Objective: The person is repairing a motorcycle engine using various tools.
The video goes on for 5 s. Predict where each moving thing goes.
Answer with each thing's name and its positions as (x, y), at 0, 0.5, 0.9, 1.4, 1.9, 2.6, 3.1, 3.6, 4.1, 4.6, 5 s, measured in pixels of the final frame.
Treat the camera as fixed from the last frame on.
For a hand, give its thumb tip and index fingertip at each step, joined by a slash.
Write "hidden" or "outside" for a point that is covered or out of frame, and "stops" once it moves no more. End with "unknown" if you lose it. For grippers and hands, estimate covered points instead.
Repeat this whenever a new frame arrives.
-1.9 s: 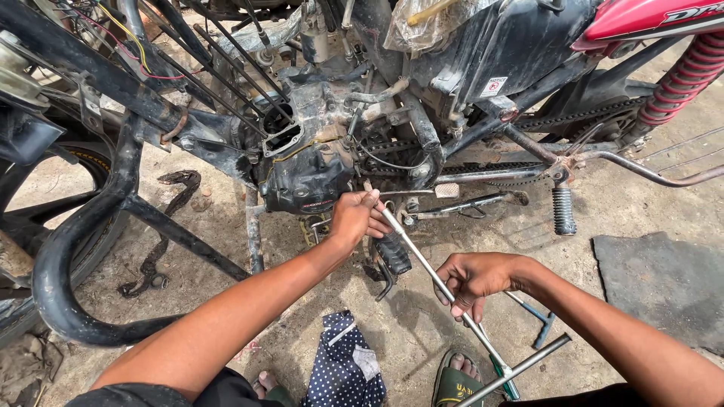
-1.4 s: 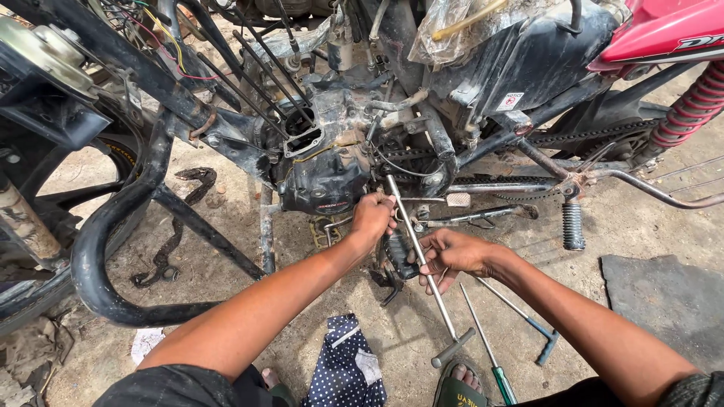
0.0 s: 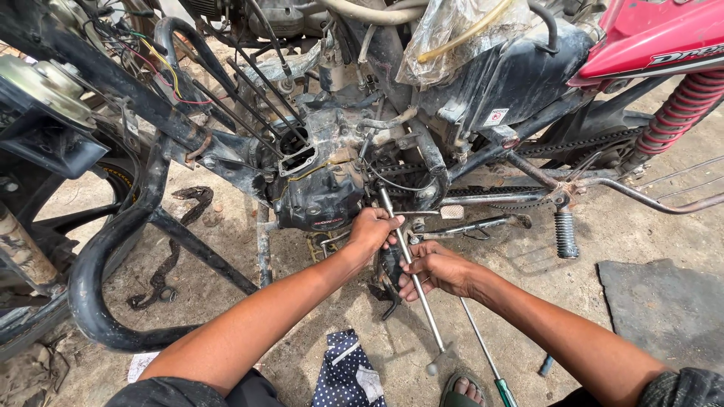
silver T-handle socket wrench: (415, 283) (416, 282) (410, 284) (431, 295) (449, 299) (442, 332) (454, 291) stops
left hand: (402, 218)/(398, 223) (396, 211)/(390, 210) (387, 205)/(384, 197) (378, 196)/(387, 205) (386, 203)/(395, 212) (380, 219)/(380, 228) (393, 196)/(396, 190) (383, 164)/(382, 163) (388, 160)/(390, 153) stops
right hand: (406, 267)/(401, 266) (400, 273)/(406, 264) (401, 270)/(397, 267) (414, 284)/(408, 279) (437, 293)/(427, 288) (431, 315)/(430, 309) (394, 199)/(398, 186) (379, 182)/(391, 178) (378, 185)/(387, 177) stops

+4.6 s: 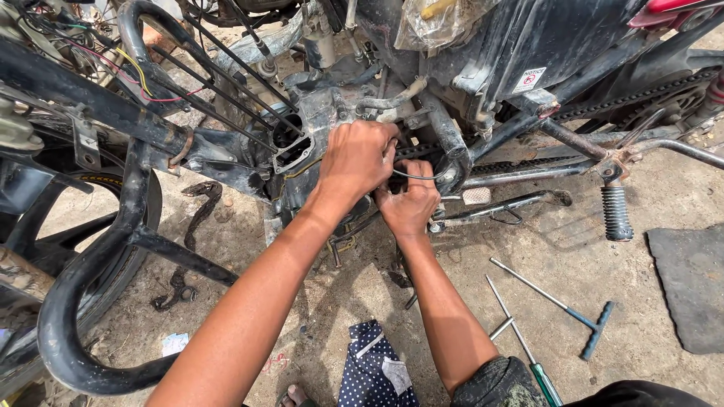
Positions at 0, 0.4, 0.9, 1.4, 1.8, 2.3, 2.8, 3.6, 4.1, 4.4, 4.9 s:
small metal sprocket retainer plate: hidden hidden hidden hidden hidden hidden hidden (366, 306) (374, 317) (379, 313) (387, 305)
left hand: (390, 147)/(393, 137) (391, 145)/(395, 138) (390, 147)/(392, 140) (390, 146)/(393, 137) (389, 144)/(390, 139) (390, 145)/(390, 140) (388, 144)/(389, 140) (355, 265)/(367, 261) (365, 302)/(379, 299) (364, 296)/(379, 298) (360, 306)/(361, 293)
right hand: (382, 175)/(398, 165) (381, 178)/(401, 165) (380, 175)/(402, 167) (383, 175)/(400, 167) (379, 174)/(402, 165) (378, 172)/(408, 164) (378, 175)/(409, 163) (365, 282)/(377, 258) (386, 315)/(378, 305) (405, 314)/(397, 308) (441, 293)/(439, 290)

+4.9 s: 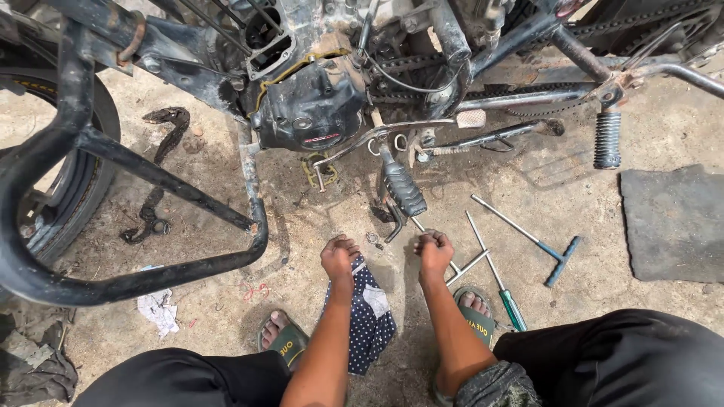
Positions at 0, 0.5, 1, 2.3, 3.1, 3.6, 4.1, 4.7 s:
left hand: (343, 248)/(344, 235) (406, 176)/(407, 171) (384, 99)/(399, 64) (378, 101)/(378, 91) (376, 108)/(373, 97) (384, 108)/(376, 96) stops
right hand: (426, 235)/(425, 231) (435, 154)/(437, 145) (392, 120)/(402, 86) (394, 102)/(394, 97) (400, 110)/(403, 100) (407, 108)/(408, 99) (406, 102)/(408, 99) (396, 112)/(409, 99)

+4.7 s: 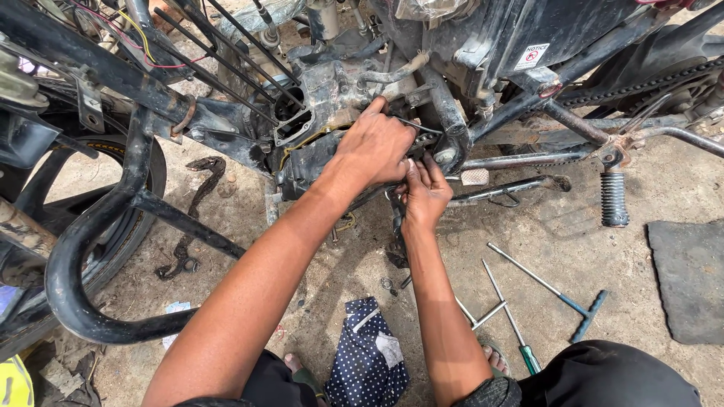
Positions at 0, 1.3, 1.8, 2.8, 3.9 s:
long green-handled screwdriver: (510, 319) (510, 319) (510, 319) (510, 319) (510, 301)
small dark drive sprocket: (416, 155) (420, 169) (432, 185) (347, 273) (366, 323)
left hand: (400, 162)/(393, 150) (398, 163)/(394, 146) (388, 157)/(390, 154) (309, 256)/(355, 242) (346, 300)/(368, 309)
right hand: (408, 163)/(422, 151) (421, 166)/(429, 163) (439, 185)/(444, 193) (352, 269)/(358, 261) (507, 317)/(520, 319)

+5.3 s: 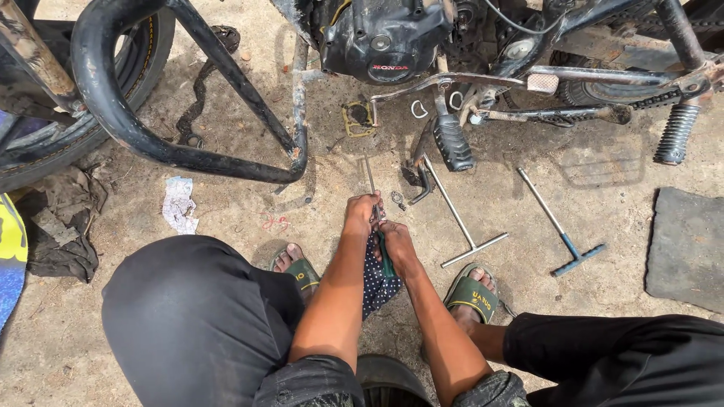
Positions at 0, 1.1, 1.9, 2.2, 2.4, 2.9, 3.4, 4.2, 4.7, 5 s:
silver T-handle socket wrench: (451, 207) (451, 207) (451, 207) (451, 207) (451, 207) (451, 207) (442, 195) (382, 220) (375, 187) (460, 216)
long green-handled screwdriver: (378, 218) (383, 218) (376, 212) (372, 211) (371, 211) (371, 183) (353, 161) (345, 168) stops
small dark drive sprocket: (376, 211) (380, 193) hidden hidden hidden hidden (354, 228) stops
left hand: (379, 192)/(380, 198) (373, 180)/(382, 178) (365, 174)/(374, 175) (355, 165)/(359, 165) (355, 162)/(360, 166) (348, 146)/(358, 151) (322, 130)/(333, 146) (306, 120)/(322, 134) (304, 123)/(319, 137) (302, 117)/(320, 138)
right hand: (382, 225)/(373, 232) (386, 222)/(378, 233) (378, 216)/(374, 230) (371, 203)/(368, 211) (371, 203)/(367, 210) (386, 208)/(386, 213) (448, 222)/(460, 220) (378, 237)/(379, 235) (380, 221)/(381, 214) (449, 240)/(456, 236)

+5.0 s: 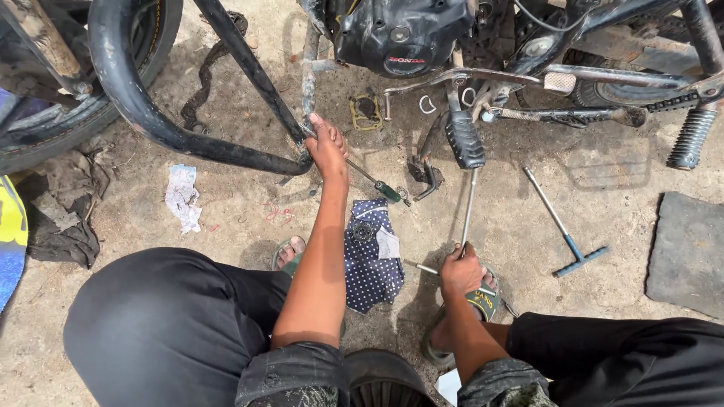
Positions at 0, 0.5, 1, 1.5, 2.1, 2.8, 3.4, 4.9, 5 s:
silver T-handle socket wrench: (467, 220) (484, 200) stops
long green-handled screwdriver: (354, 167) (361, 179) (376, 197) (377, 184) (382, 190) (393, 186) (419, 180) (423, 215) (422, 215)
small dark drive sprocket: (361, 233) (361, 233) (361, 233) (361, 233) (361, 233) (361, 233) hidden (359, 207) (359, 206)
left hand: (311, 112)/(328, 135) (324, 113)/(335, 130) (332, 131)/(341, 129) (387, 179)/(386, 178) (396, 205)/(405, 203) (395, 184)/(391, 180) (393, 184)/(398, 169) (362, 222)/(352, 197) (362, 222)/(355, 196)
right hand: (455, 245)/(462, 240) (386, 214)/(384, 216) (401, 223)/(396, 241) (420, 219)/(424, 208) (417, 217)/(415, 208) (434, 218)/(425, 221) (436, 207)/(426, 210) (456, 225)/(444, 218) (455, 225)/(441, 218)

